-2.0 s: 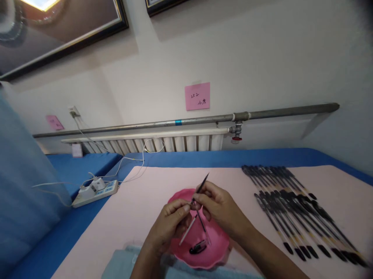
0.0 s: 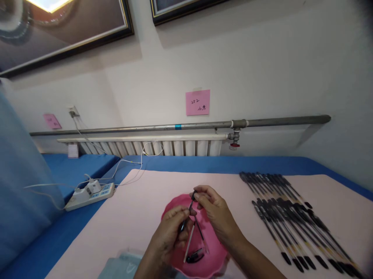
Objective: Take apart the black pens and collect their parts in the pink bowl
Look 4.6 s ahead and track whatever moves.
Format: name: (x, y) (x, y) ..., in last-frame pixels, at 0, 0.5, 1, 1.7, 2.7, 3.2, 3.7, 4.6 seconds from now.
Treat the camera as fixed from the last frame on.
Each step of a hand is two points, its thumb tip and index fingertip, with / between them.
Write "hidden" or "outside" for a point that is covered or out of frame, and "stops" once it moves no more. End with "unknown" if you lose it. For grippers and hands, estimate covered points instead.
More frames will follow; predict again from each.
clear pen barrel: (185, 221) (182, 220) (167, 216) (172, 218) (179, 226) (184, 230) (183, 221) (174, 214)
black rubber pen grip: (194, 195) (187, 204) (170, 199) (177, 203) (187, 213) (193, 220) (189, 209) (179, 200)
silver pen tip cone: (185, 230) (185, 230) (185, 230) hidden (196, 213) (201, 212) (193, 203) (180, 192)
left hand: (191, 207)/(194, 212) (181, 199)/(187, 212) (173, 199)/(176, 203) (176, 203)/(181, 207) unknown
right hand: (195, 193)/(195, 190) (187, 203)/(187, 196) (188, 211)/(185, 216) (191, 206)/(186, 209) (195, 213)/(190, 207) (198, 215)/(194, 211) (197, 191)/(183, 199) (195, 192)/(183, 198)

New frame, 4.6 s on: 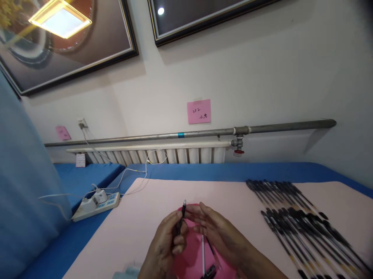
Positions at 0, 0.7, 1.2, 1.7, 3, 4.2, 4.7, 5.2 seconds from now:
clear pen barrel: (179, 225) (181, 226) (189, 234) (187, 233) (186, 241) (185, 234) (189, 236) (189, 229)
black rubber pen grip: (184, 210) (186, 211) (194, 220) (193, 219) (195, 218) (193, 218) (196, 220) (194, 213)
silver pen tip cone: (185, 202) (187, 204) (197, 212) (196, 213) (199, 211) (195, 211) (196, 209) (196, 207)
left hand: (185, 211)/(183, 219) (186, 212)/(185, 220) (194, 217)/(194, 226) (193, 217)/(198, 225) (194, 221)/(198, 222) (192, 216)/(189, 225) (196, 218)/(194, 225) (193, 211)/(192, 222)
right hand: (199, 202)/(187, 208) (199, 202)/(189, 208) (193, 211)/(194, 217) (196, 210)/(193, 211) (197, 208)/(198, 215) (194, 211)/(195, 219) (196, 208)/(190, 212) (196, 207)/(190, 207)

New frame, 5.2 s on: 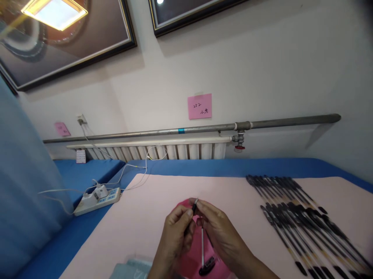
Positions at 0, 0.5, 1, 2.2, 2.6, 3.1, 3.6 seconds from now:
clear pen barrel: (189, 223) (189, 228) (191, 228) (190, 221) (179, 219) (193, 227) (191, 228)
black rubber pen grip: (194, 208) (196, 211) (197, 212) (196, 210) (184, 206) (198, 215) (196, 218)
silver pen tip cone: (196, 201) hidden hidden hidden (186, 200) (201, 209) (198, 212)
black pen cap: (207, 267) (207, 267) (207, 267) (207, 267) (200, 266) (211, 193) (201, 204)
left hand: (193, 206)/(192, 216) (195, 209)/(193, 218) (194, 208)/(194, 217) (196, 212)/(197, 222) (185, 207)/(185, 214) (196, 215)/(196, 221) (195, 210)/(196, 221)
right hand: (196, 202)/(190, 202) (197, 202)/(194, 204) (197, 201)/(196, 205) (198, 202)/(198, 209) (214, 266)/(212, 274) (210, 193)/(211, 187) (200, 205)/(201, 203)

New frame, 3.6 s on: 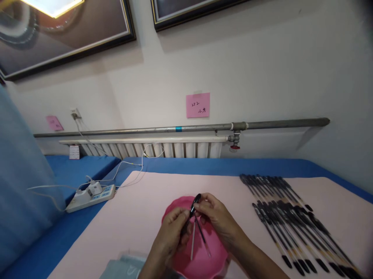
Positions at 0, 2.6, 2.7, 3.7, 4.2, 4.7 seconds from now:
clear pen barrel: (202, 234) (202, 234) (202, 233) (203, 211) (203, 211) (197, 237)
black ink refill: (200, 229) (200, 229) (200, 229) (199, 204) (199, 203) (189, 224)
black pen cap: hidden (176, 215) (177, 215) (179, 221) (183, 224) (187, 235)
left hand: (190, 207)/(190, 217) (179, 219)/(179, 217) (179, 218)/(179, 217) (177, 221)/(182, 220) (181, 224)/(187, 224) (182, 204)/(183, 208)
right hand: (195, 203)/(196, 200) (194, 264)/(190, 268) (197, 246)/(194, 253) (206, 211)/(198, 205) (203, 212)/(196, 206) (196, 232)/(185, 228)

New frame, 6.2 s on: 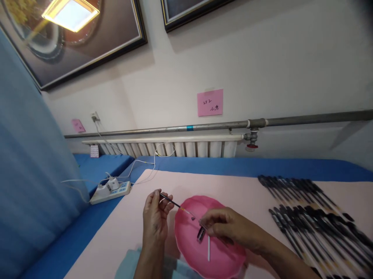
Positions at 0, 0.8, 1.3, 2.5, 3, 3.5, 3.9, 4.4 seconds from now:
clear pen barrel: (213, 235) (212, 237) (208, 235) (209, 234) (216, 219) (214, 220) (210, 230) (211, 230)
black ink refill: (176, 205) (175, 206) (175, 206) (185, 210) (209, 207) (207, 209) (201, 218) (202, 216)
silver pen tip cone: (193, 219) (193, 219) (193, 219) (193, 219) (193, 212) (192, 205) (185, 200) (188, 200)
left hand: (161, 190)/(159, 191) (161, 190)/(160, 190) (162, 190)/(160, 190) (172, 191)/(173, 193) unknown
right hand: (209, 233)/(203, 228) (210, 237)/(202, 233) (211, 238)/(202, 234) (208, 234)/(201, 231) (213, 216)/(205, 213) (212, 220)/(204, 216) (208, 232)/(201, 228) (210, 228)/(204, 228)

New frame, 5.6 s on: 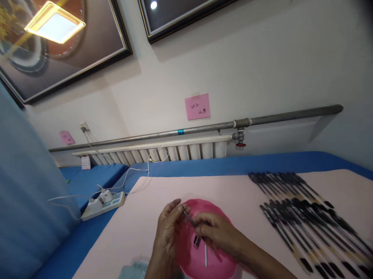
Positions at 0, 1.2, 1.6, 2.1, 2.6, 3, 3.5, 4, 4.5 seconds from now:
clear pen barrel: (201, 232) (205, 234) (207, 235) (214, 220) (205, 231) (205, 235) (201, 230) (216, 232) (271, 230)
black ink refill: (192, 221) (195, 222) (196, 224) (205, 208) (196, 220) (196, 225) (196, 224) (211, 223) hidden
silver pen tip cone: (183, 209) (183, 208) (185, 211) (195, 193) (184, 206) (184, 213) hidden hidden hidden
black pen cap: (197, 241) (197, 241) (197, 241) (200, 231) (176, 207) (178, 208) (185, 209) (201, 206) (262, 216)
left hand: (185, 204)/(179, 199) (191, 207)/(189, 213) (189, 206)/(188, 211) (204, 230)/(199, 230) (179, 206)/(177, 203) (179, 204)/(176, 199) (191, 209)/(188, 206) (187, 205)/(186, 203) (187, 211)/(187, 207)
right hand: (200, 232)/(196, 233) (203, 232)/(197, 232) (204, 233)/(199, 234) (210, 215)/(207, 215) (206, 229)/(200, 229) (206, 236)/(202, 235) (202, 230)/(200, 223) (218, 230)/(217, 225) (280, 240)/(272, 239)

